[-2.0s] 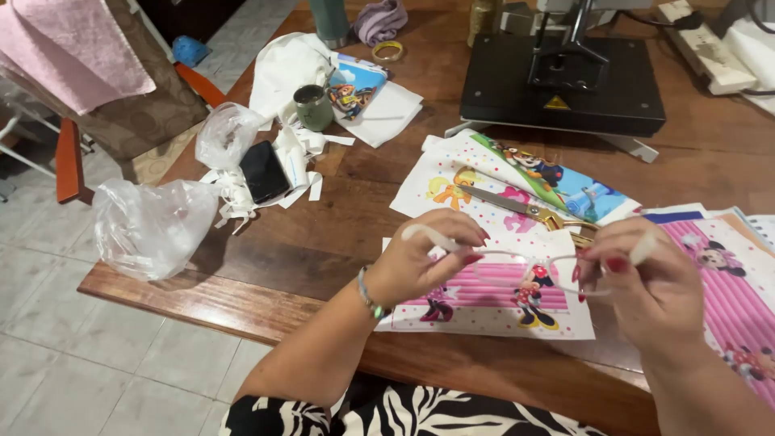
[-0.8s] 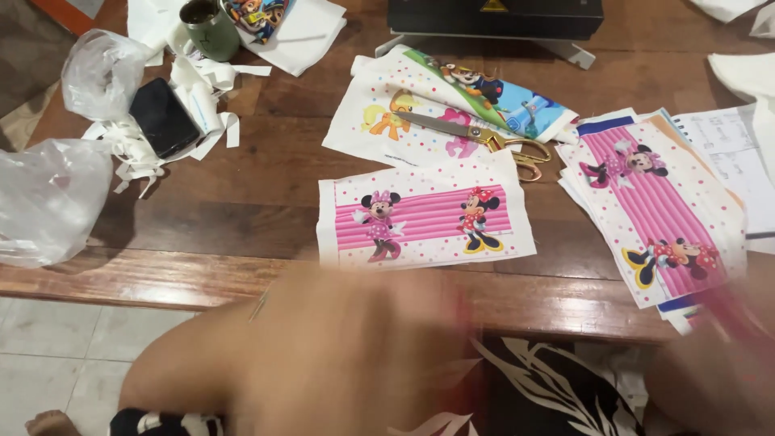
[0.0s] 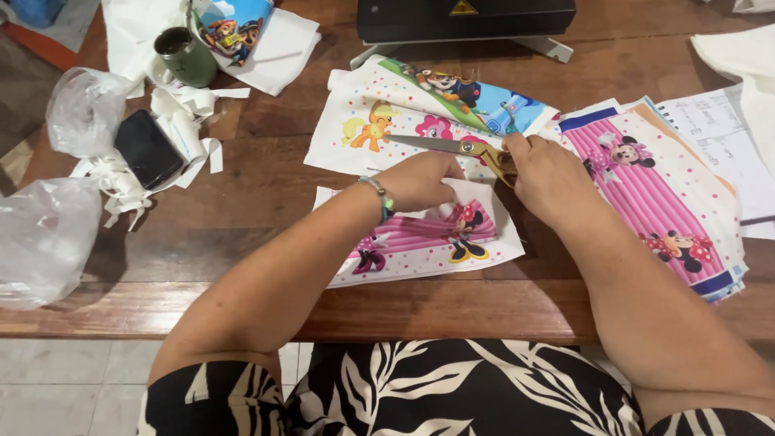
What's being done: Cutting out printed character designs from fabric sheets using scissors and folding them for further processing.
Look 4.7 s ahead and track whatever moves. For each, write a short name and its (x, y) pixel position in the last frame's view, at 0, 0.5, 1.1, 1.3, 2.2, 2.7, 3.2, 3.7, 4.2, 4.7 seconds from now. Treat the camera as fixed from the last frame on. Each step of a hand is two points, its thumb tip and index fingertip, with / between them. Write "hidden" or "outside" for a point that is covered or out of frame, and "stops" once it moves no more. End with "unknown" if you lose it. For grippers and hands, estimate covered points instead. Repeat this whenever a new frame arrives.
gold-handled scissors: (470, 149) (508, 104) (460, 143) (466, 127) (416, 171) (406, 190) stops
pink Minnie Mouse fabric piece: (424, 235) (417, 233) (409, 255) (417, 253) (340, 208) (345, 223) (340, 225) (336, 226) (340, 225) (336, 215)
left hand: (450, 196)/(458, 189) (443, 172)/(427, 196) (452, 245)/(453, 242) (461, 232)/(458, 242) (365, 146)/(348, 150) (383, 168)/(344, 172) (382, 171)/(359, 172) (376, 168)/(361, 169) (381, 174)/(364, 176) (363, 156)/(359, 155)
right hand: (524, 174)/(515, 150) (519, 172)/(506, 133) (460, 213)/(468, 180) (460, 198)/(472, 167) (492, 225)/(482, 180) (491, 234)/(479, 191) (490, 234)/(479, 193) (488, 234)/(478, 196) (480, 239)/(472, 200) (480, 234)/(472, 196)

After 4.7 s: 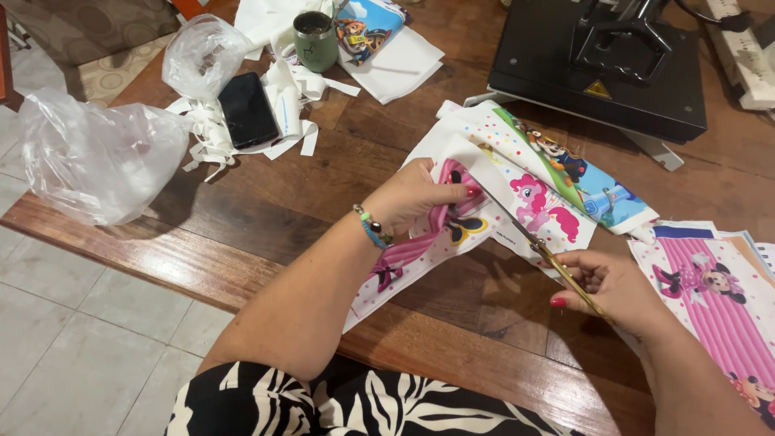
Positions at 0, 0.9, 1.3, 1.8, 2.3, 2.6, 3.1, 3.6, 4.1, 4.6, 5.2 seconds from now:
gold-handled scissors: (540, 247) (530, 244) (528, 244) (529, 244) (528, 247) (527, 247) (524, 248) (530, 247) (527, 250) stops
pink Minnie Mouse fabric piece: (430, 239) (431, 251) (431, 252) (431, 254) (429, 258) (429, 256) (431, 260) (427, 255) stops
left hand: (478, 192)/(471, 189) (487, 205)/(486, 201) (486, 210)/(469, 199) (486, 209)/(487, 201) (481, 206)/(465, 209) (475, 204)/(475, 197) (478, 217)/(481, 212) (470, 204)/(464, 198) (474, 212)/(454, 208) (471, 214)/(474, 210) (472, 199)/(457, 210)
right hand: (551, 304)/(551, 263) (537, 303)/(539, 263) (534, 303)/(538, 263) (535, 301)/(538, 266) (537, 306)/(538, 264) (538, 303)/(540, 267) (535, 306)/(536, 266) stops

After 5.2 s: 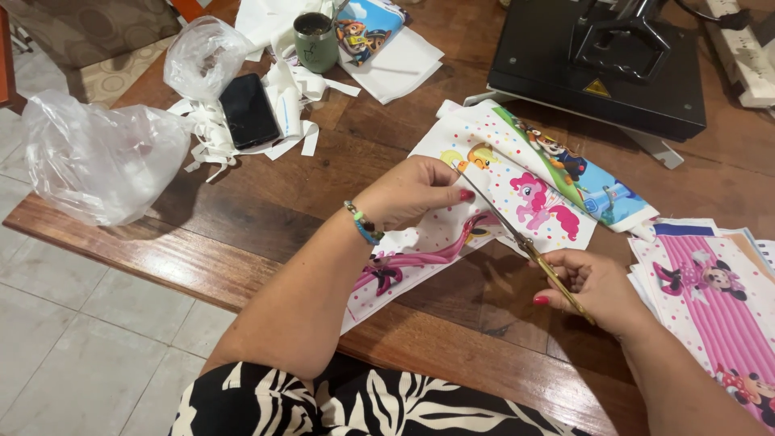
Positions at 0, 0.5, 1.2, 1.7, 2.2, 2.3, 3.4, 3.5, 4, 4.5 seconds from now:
gold-handled scissors: (526, 245) (523, 244) (519, 246) (519, 245) (518, 243) (518, 243) (544, 238) (549, 234) (530, 244) (581, 222)
pink Minnie Mouse fabric piece: (426, 254) (426, 256) (424, 260) (425, 260) (426, 260) (425, 260) (449, 289) (446, 281) (441, 282) (490, 286)
white fabric offcut strip: hidden hidden hidden hidden hidden hidden hidden (469, 225) (414, 164) (265, 96)
left hand: (473, 196)/(458, 207) (472, 199)/(467, 207) (473, 209)/(471, 219) (472, 213)/(471, 224) (481, 213)/(476, 221) (480, 212)/(464, 222) (521, 250)/(518, 244) (471, 206)/(481, 189) (416, 171)/(410, 174) (521, 301)/(531, 241)
right hand: (536, 302)/(535, 266) (535, 302)/(534, 267) (529, 301)/(531, 268) (531, 302)/(533, 267) (528, 299)/(531, 269) (529, 300)/(532, 269) (534, 294)/(545, 257) (537, 293)/(542, 260) (536, 306)/(527, 272) (564, 279)/(563, 244)

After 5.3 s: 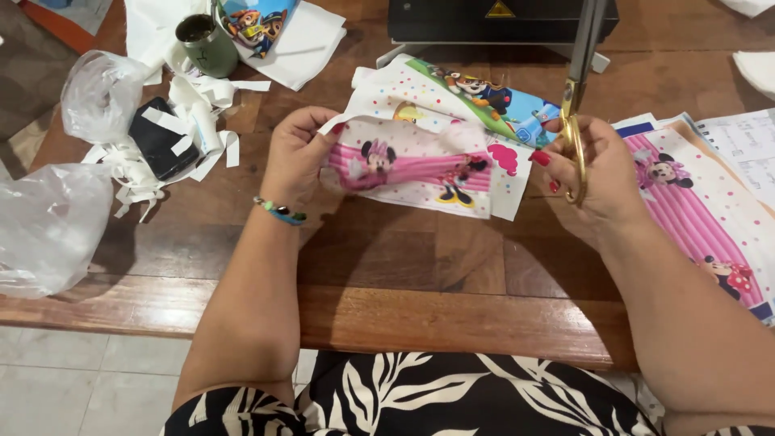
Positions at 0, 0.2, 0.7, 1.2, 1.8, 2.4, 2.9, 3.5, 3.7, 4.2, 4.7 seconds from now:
gold-handled scissors: (574, 94) (552, 119) (486, 166) (520, 189) (505, 146) (490, 159) (484, 180) (471, 198) stops
pink Minnie Mouse fabric piece: (412, 166) (409, 185) (451, 246) (453, 290) (443, 241) (449, 263) (394, 226) (390, 235) (390, 238) (388, 238) (377, 234)
left hand: (341, 124)/(344, 114) (372, 148)/(381, 137) (474, 222)/(475, 206) (396, 277)/(416, 269) (432, 179)/(440, 175) (463, 225)/(471, 210) (404, 169)/(402, 166) (407, 175)/(390, 175) (407, 183)/(395, 184) (406, 181)/(386, 189) (392, 170)/(368, 179)
right hand: (534, 154)/(556, 124) (520, 189)/(538, 140) (475, 234)/(488, 184) (543, 276)/(501, 234) (490, 207)/(502, 175) (482, 224)/(490, 191) (505, 232)/(492, 207) (500, 253)/(491, 207) (506, 253)/(494, 209) (501, 253)/(491, 211) (501, 248)/(491, 212)

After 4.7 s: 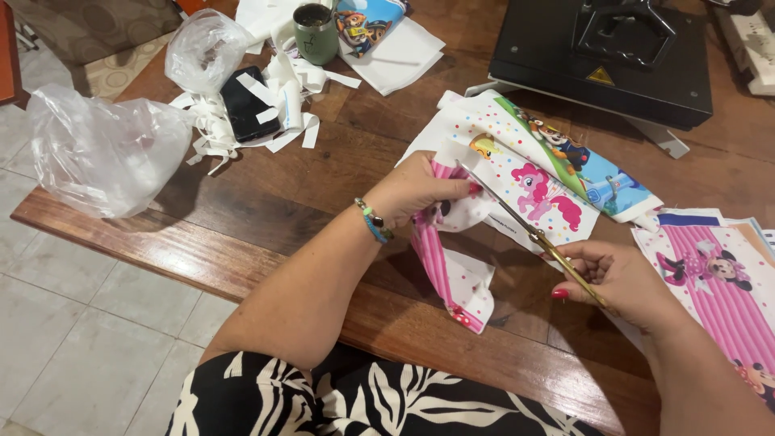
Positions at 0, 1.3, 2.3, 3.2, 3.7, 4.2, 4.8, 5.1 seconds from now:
pink Minnie Mouse fabric piece: (448, 246) (445, 262) (435, 264) (425, 257) (429, 247) (429, 257) (428, 250) (428, 257)
left hand: (482, 189)/(453, 192) (487, 209)/(488, 203) (482, 205)/(482, 202) (477, 201)/(453, 193) (468, 181)/(445, 176) (477, 204)/(430, 184) (467, 183)/(461, 180) (476, 198)/(479, 190)
right hand: (553, 294)/(549, 257) (538, 296)/(540, 258) (536, 295)/(538, 261) (536, 292)/(539, 256) (543, 290)/(546, 254) (536, 293)/(539, 253) (542, 290)/(544, 256) (536, 294)/(540, 257)

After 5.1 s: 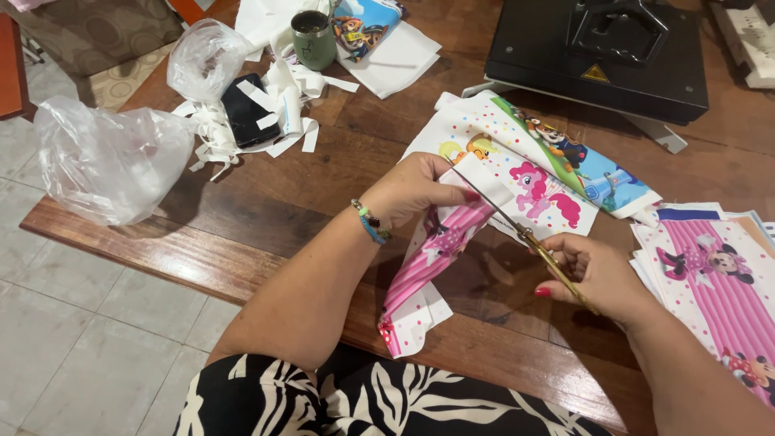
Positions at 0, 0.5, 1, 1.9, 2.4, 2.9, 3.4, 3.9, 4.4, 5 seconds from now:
gold-handled scissors: (526, 235) (526, 233) (526, 233) (523, 233) (521, 231) (518, 232) (520, 234) (519, 234) (541, 220) (555, 206)
white fabric offcut strip: hidden hidden hidden hidden hidden hidden hidden hidden (486, 186) (284, 87)
left hand: (474, 197)/(477, 190) (471, 192)/(470, 189) (469, 189)/(466, 189) (473, 184)/(471, 181) (479, 190)/(478, 188) (485, 200)/(483, 199) (483, 196)/(482, 194) (483, 201)/(483, 201) (491, 201)/(487, 201) (365, 105)/(356, 79)
right hand: (537, 292)/(540, 255) (538, 291)/(540, 254) (535, 288)/(539, 259) (531, 285)/(535, 253) (529, 285)/(534, 253) (527, 286)/(532, 255) (529, 287)/(531, 256) (526, 287)/(529, 253) (536, 270)/(540, 240) (549, 248)/(557, 225)

